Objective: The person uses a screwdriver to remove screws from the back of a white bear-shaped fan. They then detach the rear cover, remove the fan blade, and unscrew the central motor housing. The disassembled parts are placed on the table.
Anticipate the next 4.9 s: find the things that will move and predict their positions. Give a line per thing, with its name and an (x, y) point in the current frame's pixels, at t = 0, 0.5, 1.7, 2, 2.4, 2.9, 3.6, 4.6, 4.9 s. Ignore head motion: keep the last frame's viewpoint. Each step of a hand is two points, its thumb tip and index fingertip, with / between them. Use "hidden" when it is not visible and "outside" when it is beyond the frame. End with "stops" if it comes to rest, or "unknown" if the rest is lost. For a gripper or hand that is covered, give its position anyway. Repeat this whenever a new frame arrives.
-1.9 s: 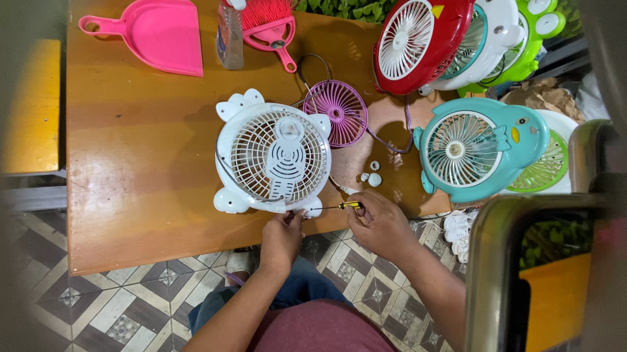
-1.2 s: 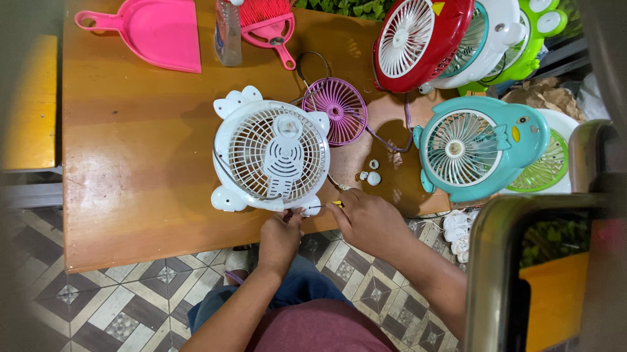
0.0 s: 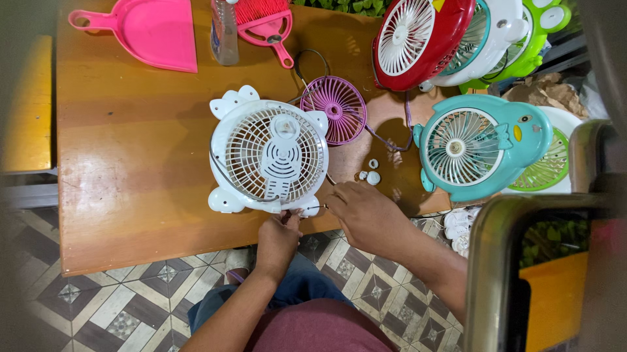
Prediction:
yellow and black screwdriver: (326, 206) (344, 203) (331, 209) (329, 207) (325, 207) (325, 205) hidden (322, 210) (323, 211)
left hand: (298, 214)/(299, 216) (300, 215)/(302, 214) (299, 216)/(300, 219) (298, 217)/(301, 216) (300, 215)/(302, 217) (266, 216)/(268, 218) (219, 200)/(207, 189) (223, 204)/(211, 191) (224, 204)/(210, 191)
right hand: (336, 214)/(328, 202) (350, 213)/(343, 196) (338, 215)/(334, 203) (323, 213)/(338, 202) (332, 219)/(324, 202) (326, 211)/(321, 191) (323, 215)/(336, 206) (326, 217)/(325, 201) (328, 218)/(343, 213)

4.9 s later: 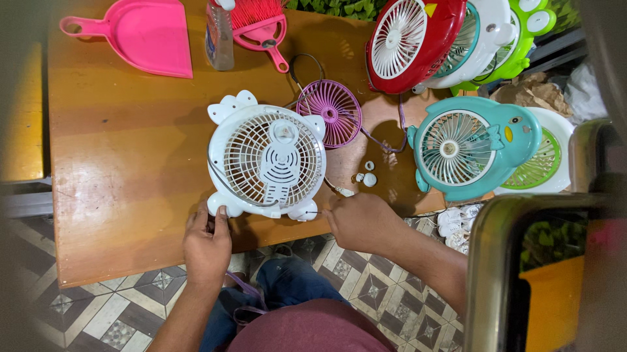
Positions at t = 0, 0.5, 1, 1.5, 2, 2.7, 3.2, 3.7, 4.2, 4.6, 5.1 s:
yellow and black screwdriver: (322, 213) (324, 214) (332, 212) (338, 213) (351, 210) (343, 215) (339, 215) (337, 218) (337, 211) (335, 208) (333, 205)
left hand: (223, 208)/(209, 196) (224, 209)/(210, 196) (226, 211)/(219, 202) (234, 206)/(223, 199) (235, 211)/(222, 196) (236, 211)/(222, 197) (238, 211)/(226, 200) (236, 210)/(227, 200) (237, 211)/(227, 199) (236, 211)/(227, 200) (222, 212)/(225, 201)
right hand: (327, 220)/(342, 215) (329, 220)/(325, 206) (329, 217)/(327, 208) (332, 219)/(347, 212) (350, 217)/(351, 206) (343, 223)/(342, 209) (340, 224)/(339, 210) (338, 226)/(337, 213) (336, 217)/(342, 210) (331, 212)/(344, 206) (333, 216)/(336, 207)

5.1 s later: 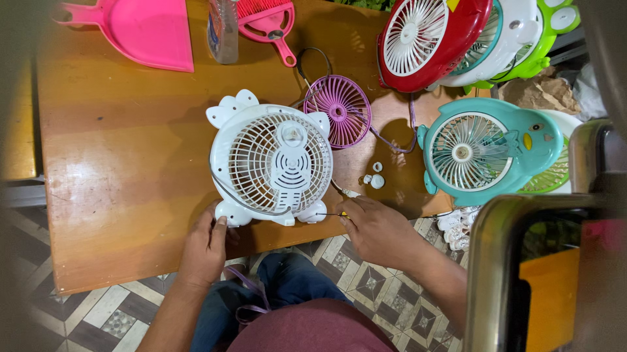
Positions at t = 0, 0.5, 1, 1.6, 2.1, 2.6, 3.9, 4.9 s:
yellow and black screwdriver: (341, 214) (341, 217) (338, 216) (371, 207) (373, 188) hidden hidden (359, 190)
white bear fan body with grille and blade: (272, 161) (272, 161) (270, 161) (271, 163) (270, 165) (278, 164) (288, 144) (246, 174)
left hand: (224, 217)/(228, 205) (221, 218)/(228, 203) (221, 218)/(228, 205) (230, 216)/(219, 200) (219, 215)/(201, 201) (225, 159)/(218, 151) (223, 144)/(224, 119) (172, 176)/(204, 159)
right hand: (341, 225)/(343, 216) (344, 227)/(344, 213) (343, 225)/(346, 218) (366, 213)/(362, 208) (370, 190)/(371, 180) (345, 173)/(345, 162) (354, 147)/(354, 127) (261, 247)/(263, 211)

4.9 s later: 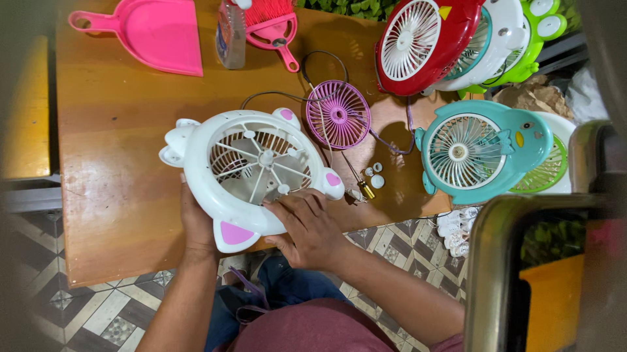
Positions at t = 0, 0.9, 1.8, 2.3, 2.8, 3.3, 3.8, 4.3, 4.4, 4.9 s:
white bear fan body with grille and blade: (253, 170) (256, 168) (259, 164) (256, 166) (257, 165) (258, 166) (261, 165) (264, 171) stops
white fan front cover with pink ears: (258, 164) (259, 164) (261, 160) (258, 162) (257, 162) (257, 163) (259, 163) (280, 155) (295, 138) (388, 102)
left hand: (182, 172)/(212, 156) (190, 166)/(216, 159) (208, 198)/(226, 190) (206, 211)/(231, 204) (209, 215)/(232, 211) (209, 216)/(232, 210) (208, 214)/(232, 211) (216, 212)/(233, 217) (218, 212)/(233, 213) (223, 209)/(233, 206)
right hand: (267, 240)/(269, 204) (260, 234)/(260, 207) (260, 229)/(265, 202) (258, 231)/(262, 205) (259, 231)/(263, 204) (258, 231)/(262, 205) (260, 233)/(265, 205) (300, 221)/(309, 187) (321, 212)/(330, 178) (444, 151)/(433, 128)

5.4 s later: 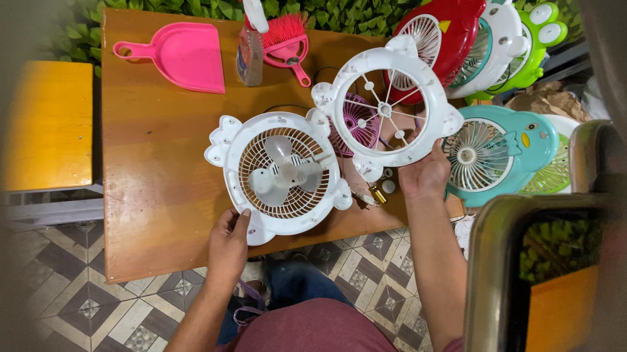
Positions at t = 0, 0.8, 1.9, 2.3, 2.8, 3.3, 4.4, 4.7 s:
white bear fan body with grille and blade: (281, 173) (281, 170) (278, 166) (276, 162) (277, 163) (278, 167) (275, 168) (250, 183)
white fan front cover with pink ears: (386, 108) (359, 116) stops
left hand: (247, 212)/(254, 210) (245, 209)/(251, 207) (232, 175)/(234, 188) (231, 172)/(236, 188) (233, 174)/(239, 188) (199, 223)/(235, 236) (235, 182)/(231, 194) (203, 193)/(198, 199)
right hand: (442, 140)/(428, 127) (400, 141)/(390, 134) (350, 176)/(345, 175) (283, 238)/(282, 232) (264, 232)/(257, 223) (257, 260)/(257, 252) (323, 181)/(322, 178) (302, 207)/(301, 202)

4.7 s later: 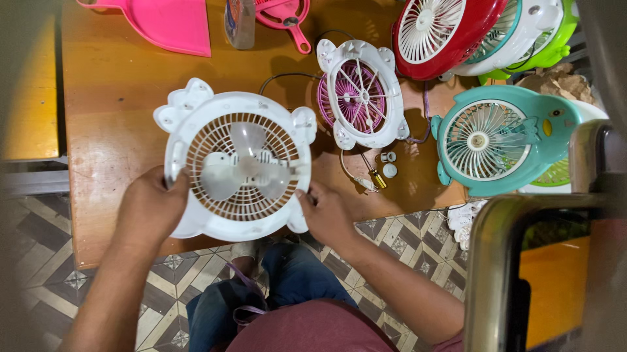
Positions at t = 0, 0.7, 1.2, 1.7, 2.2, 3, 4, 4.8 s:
white bear fan body with grille and blade: (239, 166) (213, 169) (213, 168) (239, 175) (274, 174) (277, 177) (283, 176) (283, 176)
pink dustpan: (168, 19) (168, 19) (168, 19) (168, 19) (168, 19) (168, 19) (182, 39) (132, 118)
left hand: (186, 174)/(182, 180) (154, 165)/(150, 180) (152, 161)/(155, 180) (182, 178)/(188, 192) (221, 199)/(228, 214) (196, 169)/(201, 192) (180, 75)/(179, 38) (155, 177)/(154, 170)
right hand: (298, 193)/(297, 187) (304, 148)/(299, 126) (294, 133)/(294, 120) (322, 182)/(322, 180) (248, 221)/(245, 213) (220, 224)/(214, 216) (264, 76)/(265, 41) (214, 129)/(212, 105)

